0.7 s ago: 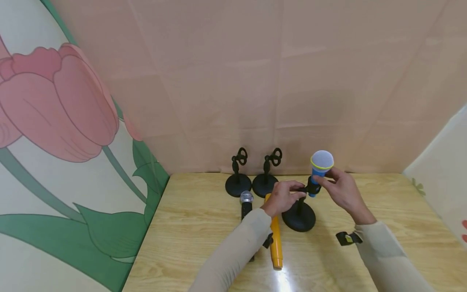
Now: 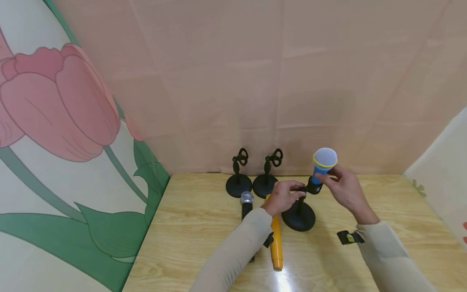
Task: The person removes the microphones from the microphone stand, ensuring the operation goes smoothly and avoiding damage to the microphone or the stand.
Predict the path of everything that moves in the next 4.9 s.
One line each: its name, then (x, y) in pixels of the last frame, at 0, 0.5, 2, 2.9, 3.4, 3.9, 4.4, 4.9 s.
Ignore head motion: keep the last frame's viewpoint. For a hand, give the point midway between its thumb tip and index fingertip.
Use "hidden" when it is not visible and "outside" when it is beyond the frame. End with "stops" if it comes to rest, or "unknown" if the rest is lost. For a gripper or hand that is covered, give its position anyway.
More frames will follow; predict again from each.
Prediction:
blue toy microphone: (321, 170) (323, 166) (334, 175) (332, 204) (327, 216) (326, 219) (320, 223) (311, 230)
black microphone stand: (300, 208) (300, 207) (298, 197) (297, 193) (297, 190) (297, 187) (297, 184) (297, 182)
left hand: (315, 190) (315, 190) (312, 181) (312, 175) (311, 172) (310, 169) (308, 166) (308, 165)
right hand: (327, 171) (330, 167) (340, 175) (339, 201) (336, 211) (335, 213) (329, 216) (319, 222)

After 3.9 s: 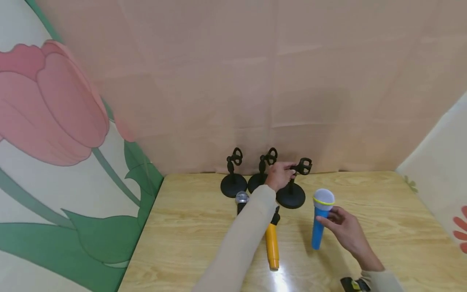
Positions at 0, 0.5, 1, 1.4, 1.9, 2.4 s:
blue toy microphone: (321, 218) (316, 222) (306, 229) (300, 231) stops
left hand: (305, 168) (303, 165) (303, 164) (304, 164) (301, 165) (297, 175)
right hand: (330, 212) (324, 214) (314, 221) (307, 223) stops

